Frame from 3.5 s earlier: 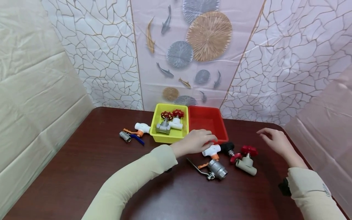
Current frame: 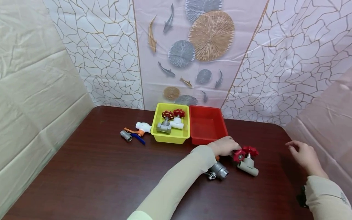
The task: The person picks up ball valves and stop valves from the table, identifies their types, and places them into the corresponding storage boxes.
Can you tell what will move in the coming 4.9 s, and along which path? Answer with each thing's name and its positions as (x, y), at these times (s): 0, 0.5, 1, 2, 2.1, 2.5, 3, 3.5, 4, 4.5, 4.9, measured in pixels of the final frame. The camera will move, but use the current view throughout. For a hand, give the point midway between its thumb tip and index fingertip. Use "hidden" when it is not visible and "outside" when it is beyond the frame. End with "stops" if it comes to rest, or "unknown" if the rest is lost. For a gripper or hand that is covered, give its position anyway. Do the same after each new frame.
black stop valve with red handwheel: (234, 153) (237, 151) (239, 151) (220, 150) (216, 150) (202, 145) (189, 137) (181, 135) (174, 132) (171, 132) (170, 131)
left hand: (237, 153) (242, 153) (243, 154) (225, 151) (221, 151) (207, 146) (196, 137) (189, 134) (181, 133) (177, 133) (177, 132)
right hand: (289, 145) (287, 143) (282, 143) (262, 138) (259, 138) (248, 137) (234, 133) (217, 125) (199, 126) (192, 130) (193, 132)

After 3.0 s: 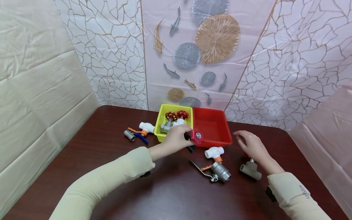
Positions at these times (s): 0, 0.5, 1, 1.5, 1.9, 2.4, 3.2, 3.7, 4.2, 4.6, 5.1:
black stop valve with red handwheel: (192, 139) (184, 136) (177, 133) (174, 133) (174, 132) (174, 122) (176, 121) (173, 124) (173, 128) (173, 130) (170, 131)
left hand: (199, 138) (192, 135) (184, 134) (180, 134) (180, 133) (179, 122) (181, 116) (178, 117) (178, 120) (178, 122) (175, 124)
right hand: (238, 136) (220, 128) (202, 127) (195, 131) (196, 134) stops

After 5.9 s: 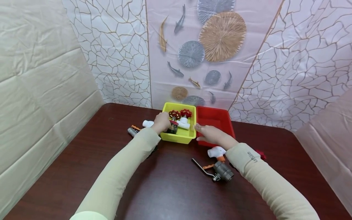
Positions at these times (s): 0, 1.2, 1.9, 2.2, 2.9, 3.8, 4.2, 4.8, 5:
beige stop valve with red handwheel: (261, 156) (261, 156) (261, 156) (261, 156) (261, 156) (261, 156) (261, 156) (261, 156) (254, 166)
left hand: (175, 125) (174, 127) (172, 117) (169, 116) (165, 115) (163, 123) stops

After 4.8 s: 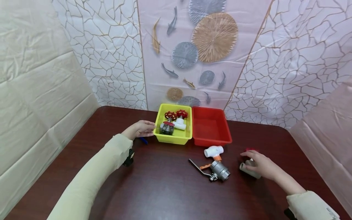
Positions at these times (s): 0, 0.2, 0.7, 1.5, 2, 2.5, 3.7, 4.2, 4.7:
beige stop valve with red handwheel: (250, 164) (250, 164) (250, 162) (249, 161) (250, 157) (251, 154) (248, 139) (238, 132) (226, 125)
right hand: (244, 161) (244, 164) (242, 168) (241, 168) (242, 164) (245, 161) (243, 146) (234, 139) (223, 132)

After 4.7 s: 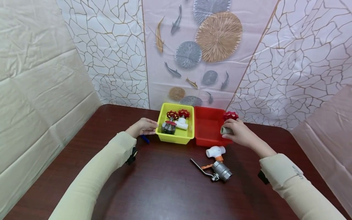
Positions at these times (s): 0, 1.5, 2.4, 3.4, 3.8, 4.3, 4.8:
beige stop valve with red handwheel: (229, 125) (190, 119) (183, 123) (180, 125) stops
right hand: (225, 132) (189, 126) (181, 128) (181, 133) stops

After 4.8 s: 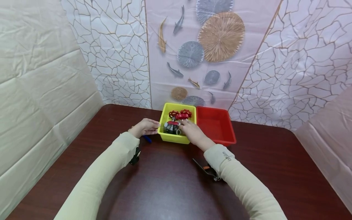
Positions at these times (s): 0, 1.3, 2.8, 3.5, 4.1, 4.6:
left hand: (164, 124) (164, 124) (163, 126) (156, 131) (152, 135) (146, 131)
right hand: (184, 132) (197, 129) (234, 129) (236, 133) stops

